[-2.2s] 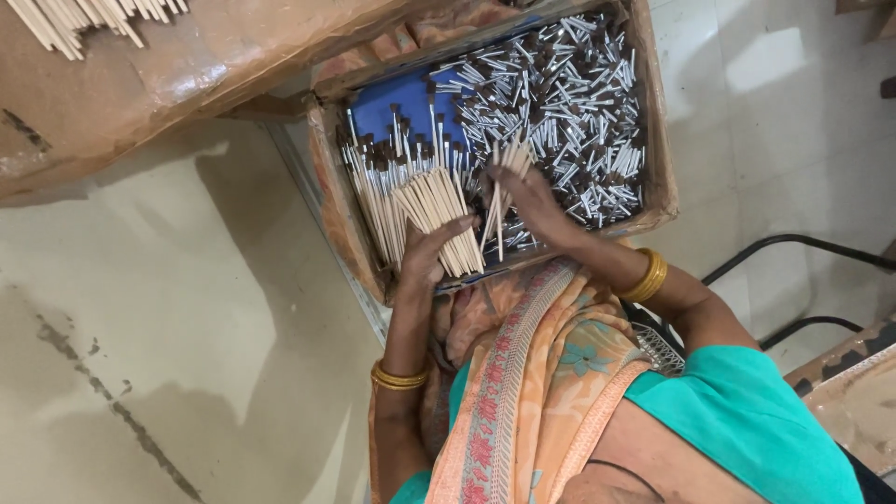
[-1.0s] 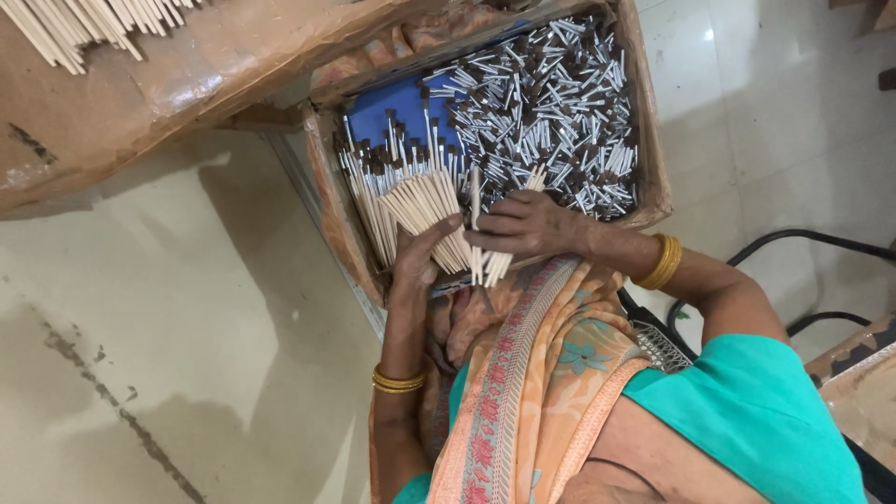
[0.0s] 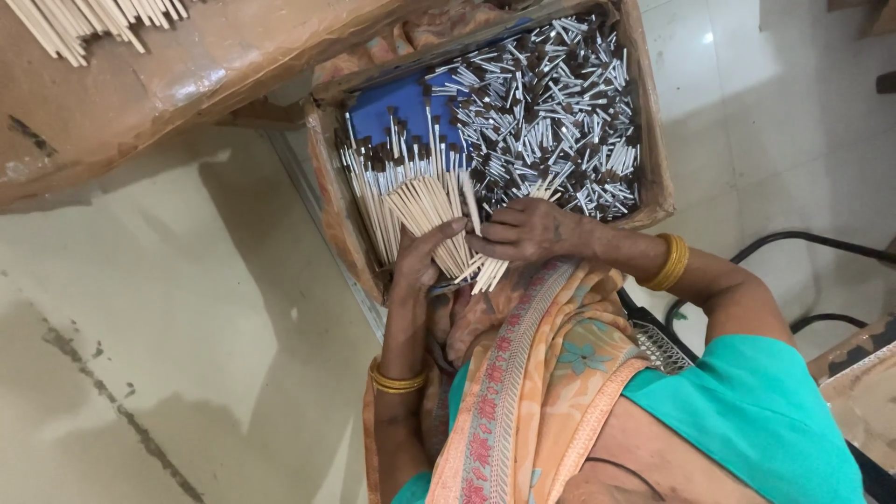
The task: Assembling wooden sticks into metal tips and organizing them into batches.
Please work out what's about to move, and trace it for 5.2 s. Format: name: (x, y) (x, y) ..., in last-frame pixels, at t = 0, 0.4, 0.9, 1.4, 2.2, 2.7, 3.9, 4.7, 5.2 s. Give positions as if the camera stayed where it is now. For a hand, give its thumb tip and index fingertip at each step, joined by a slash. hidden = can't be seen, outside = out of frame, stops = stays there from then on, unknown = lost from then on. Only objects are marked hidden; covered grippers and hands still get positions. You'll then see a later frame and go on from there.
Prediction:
bundle of wooden sticks: (510, 241) (507, 235) (495, 184) (497, 184) (522, 186) (499, 259) (472, 257) (496, 194) (492, 258)
bundle of wooden sticks: (433, 221) (432, 218) (448, 222) (452, 224) (447, 223) (441, 218) (418, 213) (451, 231) (439, 215)
left hand: (459, 224)/(449, 202) (459, 220)/(448, 201) (479, 227)/(464, 206) (473, 227)/(461, 206) (470, 226)/(436, 199) (467, 227)/(460, 211) (452, 221)/(446, 207) (473, 233)/(456, 208) (464, 231)/(461, 219)
right hand: (495, 247)/(469, 237) (492, 244)/(467, 236) (480, 205)/(491, 217) (479, 208)/(488, 216) (509, 179)/(498, 189) (499, 247)/(473, 240) (496, 256)/(454, 241) (479, 223)/(486, 223) (492, 261)/(470, 237)

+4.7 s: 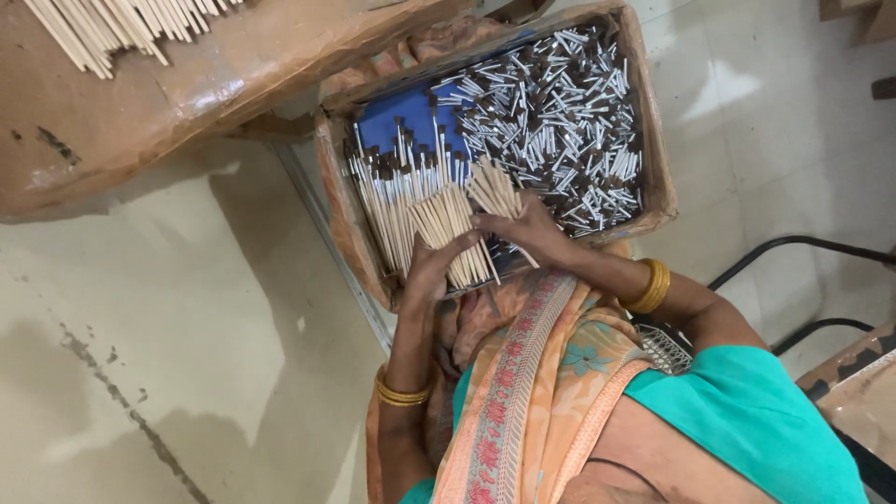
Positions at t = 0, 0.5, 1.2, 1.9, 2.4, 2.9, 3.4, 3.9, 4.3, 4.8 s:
bundle of wooden sticks: (497, 196) (493, 259) (524, 182) (494, 262) (494, 257) (503, 191) (502, 261) (501, 185) (522, 192) (502, 256)
bundle of wooden sticks: (452, 232) (440, 216) (445, 225) (433, 222) (433, 221) (447, 227) (437, 221) (449, 225) (448, 225) (434, 220)
left hand: (474, 234)/(458, 209) (465, 233)/(462, 221) (467, 228)/(458, 212) (463, 227)/(458, 215) (462, 227)/(455, 212) (474, 226)/(458, 205) (460, 226)/(435, 210) (479, 227)/(466, 207) (468, 223)/(463, 203) (464, 224)/(454, 208)
right hand: (481, 224)/(487, 224) (493, 262)/(472, 238) (503, 193)/(496, 200) (504, 258)/(465, 245) (502, 259)/(468, 241) (482, 214)/(487, 212) (500, 247)/(476, 245) (472, 212)/(478, 210) (503, 214)/(503, 202) (499, 244)/(477, 239)

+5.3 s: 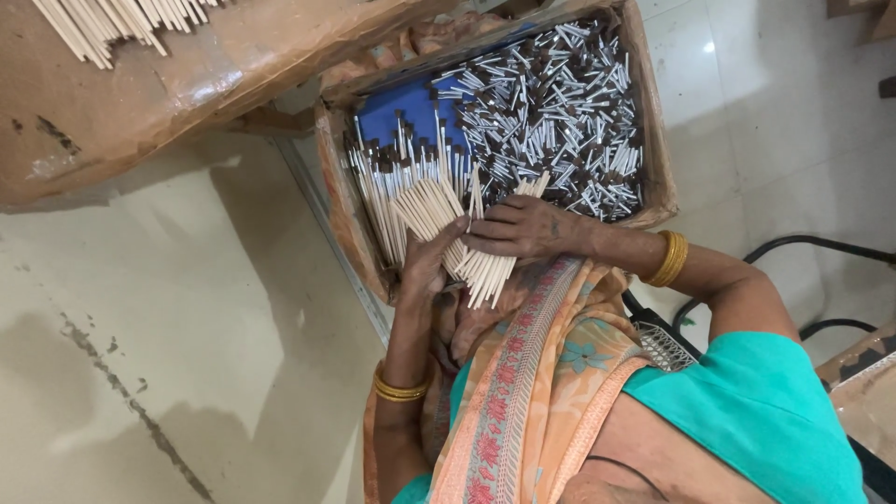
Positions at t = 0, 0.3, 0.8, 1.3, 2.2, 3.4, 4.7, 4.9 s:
bundle of wooden sticks: (498, 252) (503, 252) (485, 185) (492, 180) (495, 202) (505, 223) (484, 199) (489, 192)
bundle of wooden sticks: (433, 218) (433, 220) (448, 225) (452, 230) (440, 228) (437, 223) (445, 235) (443, 236)
left hand: (459, 223)/(453, 209) (461, 221)/(455, 205) (479, 227)/(436, 208) (476, 228)/(471, 207) (461, 228)/(452, 208) (463, 221)/(460, 209) (472, 241)/(467, 214) (471, 241)/(465, 223)
right hand: (511, 260)/(467, 241) (495, 248)/(478, 238) (469, 212)/(473, 189) (475, 208)/(482, 201) (483, 224)/(484, 211) (480, 231)/(483, 209) (468, 231)/(472, 215) (468, 225)/(474, 207)

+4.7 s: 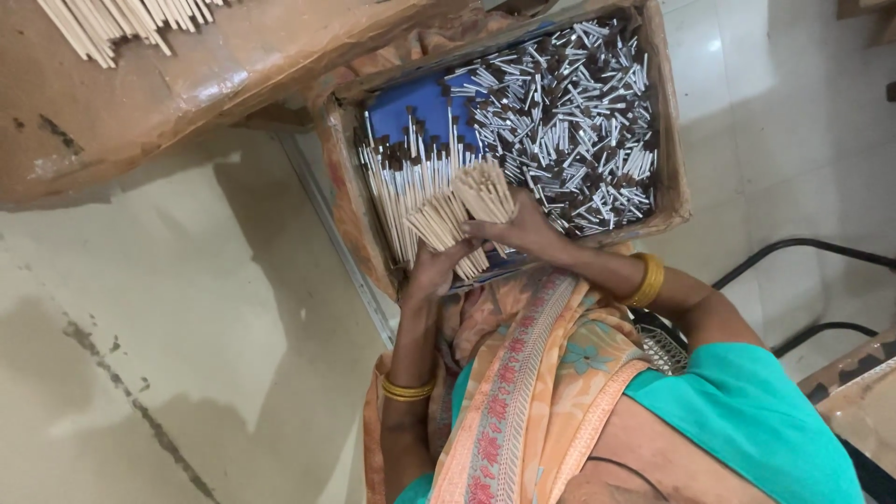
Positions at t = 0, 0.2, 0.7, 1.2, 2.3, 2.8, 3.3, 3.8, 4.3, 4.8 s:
bundle of wooden sticks: (486, 197) (491, 190) (487, 194) (487, 203) (510, 203) (495, 199) (488, 200) (535, 206) (498, 271) (510, 188)
right hand: (469, 229)/(473, 213) (470, 223)/(476, 205) (472, 219)/(473, 193) (472, 224)/(472, 194) (505, 236)/(498, 209) (485, 227)/(482, 208) (477, 231)/(480, 204) (513, 239)/(523, 203) (500, 260)/(481, 242) (487, 215)/(483, 187)

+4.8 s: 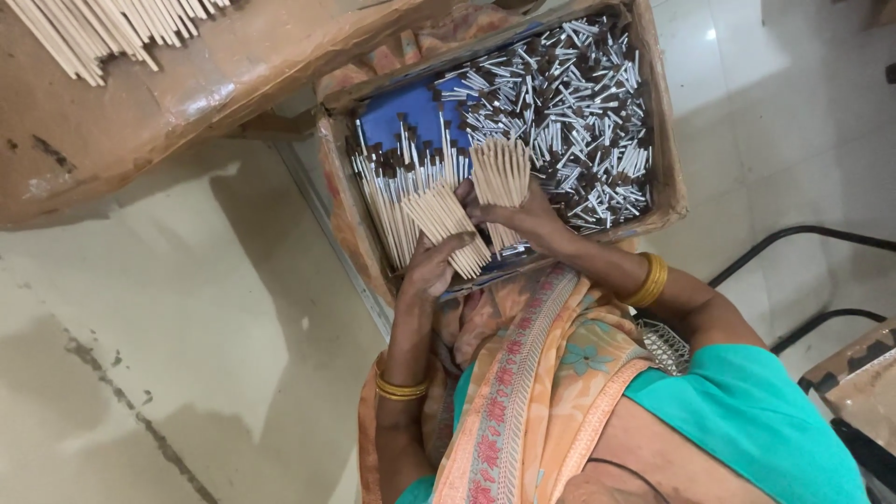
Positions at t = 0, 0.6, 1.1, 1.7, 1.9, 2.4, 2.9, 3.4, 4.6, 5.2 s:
bundle of wooden sticks: (501, 185) (494, 218) (504, 206) (523, 200) (515, 237) (493, 268) (507, 257) (529, 199) (535, 137) outside
left hand: (468, 238)/(464, 211) (474, 228)/(476, 198) (473, 233)/(477, 208) (473, 237)/(484, 195) (471, 234)/(484, 196) (465, 250)/(483, 201) (464, 249)/(479, 196) (460, 227)/(469, 199) (488, 232)/(489, 168) (477, 38)/outside
right hand: (479, 212)/(475, 185) (491, 236)/(486, 192) (494, 242)/(494, 199) (506, 232)/(499, 194) (508, 262)/(503, 219) (500, 255)/(474, 242) (514, 258)/(470, 253) (506, 235)/(521, 194) (502, 171)/(502, 144) (509, 38)/outside

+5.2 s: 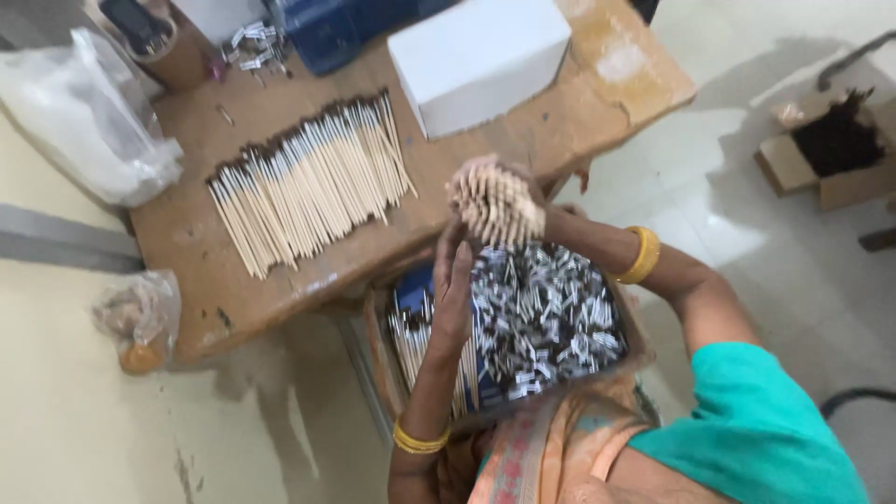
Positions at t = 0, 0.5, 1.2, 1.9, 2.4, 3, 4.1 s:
bundle of wooden sticks: (496, 203) (473, 166) (466, 168) (514, 199) (557, 129) (602, 96) (530, 44)
white cardboard box: (479, 59) (479, 59) (479, 59) (479, 59) (511, 49) outside outside
left hand: (459, 246)/(461, 219) (500, 185)/(484, 137) (504, 174)/(455, 125) (498, 188)/(502, 150) (470, 143)/(426, 39) (411, 70)/(382, 47) (303, 77)/(317, 73)
right hand: (474, 244)/(466, 208) (475, 197)/(450, 168) (460, 222)/(436, 167) (497, 291)/(497, 280) (522, 125)/(538, 119) (581, 76)/(589, 79) (494, 29)/(509, 29)

